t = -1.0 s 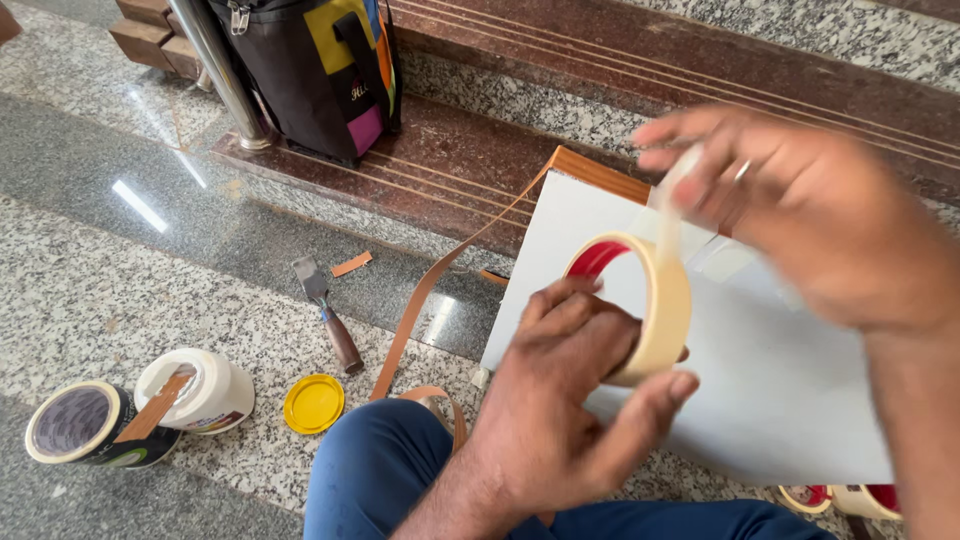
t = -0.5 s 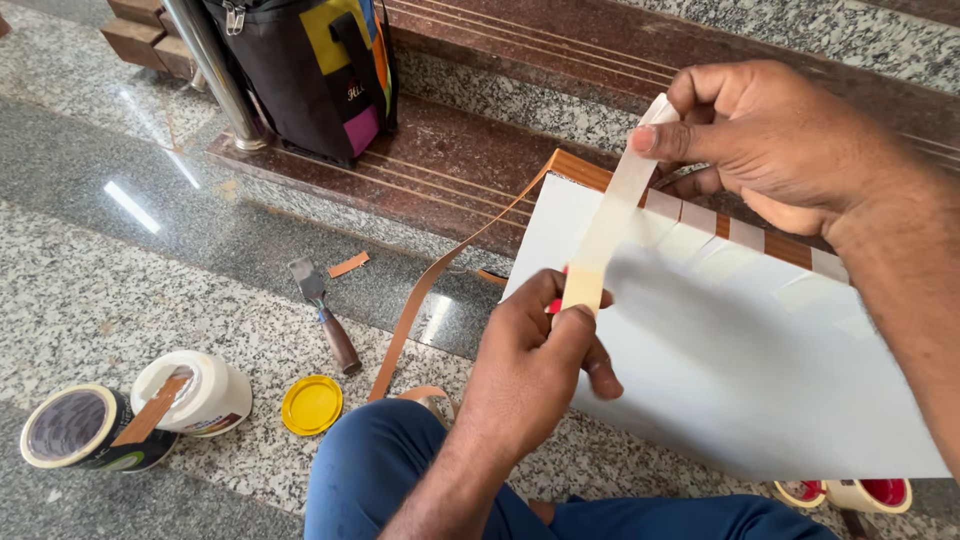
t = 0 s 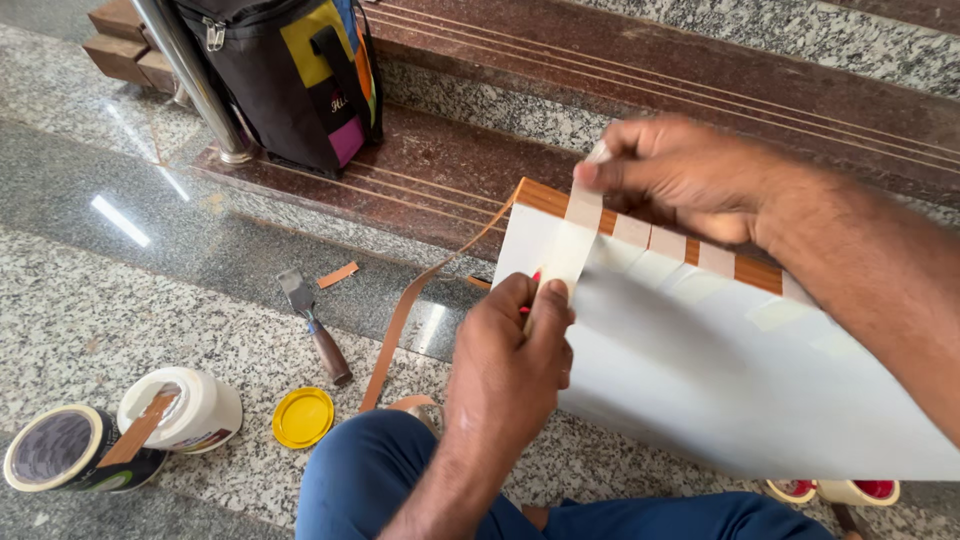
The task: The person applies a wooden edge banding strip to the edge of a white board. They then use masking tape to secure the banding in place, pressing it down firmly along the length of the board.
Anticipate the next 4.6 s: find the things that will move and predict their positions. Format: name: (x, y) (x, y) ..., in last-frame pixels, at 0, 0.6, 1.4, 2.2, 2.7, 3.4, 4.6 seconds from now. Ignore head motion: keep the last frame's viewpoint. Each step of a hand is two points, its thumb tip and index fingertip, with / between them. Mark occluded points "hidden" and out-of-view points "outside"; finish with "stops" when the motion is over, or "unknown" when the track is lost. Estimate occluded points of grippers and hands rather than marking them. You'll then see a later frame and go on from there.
masking tape roll with red core: (546, 303) (541, 314) (564, 346) (539, 271) (508, 284) (492, 294) (513, 285)
left hand: (556, 282)/(568, 327) (562, 278)/(570, 326) (561, 278)/(580, 321) (578, 298)/(552, 331) (521, 263)/(522, 305) (512, 276)/(525, 326) (527, 247)/(533, 315)
right hand: (574, 172)/(599, 179) (590, 207)/(599, 236) (562, 252)/(594, 234) (584, 226)/(582, 228) (570, 141)/(566, 161) (548, 180)/(559, 206) (544, 217)/(558, 191)

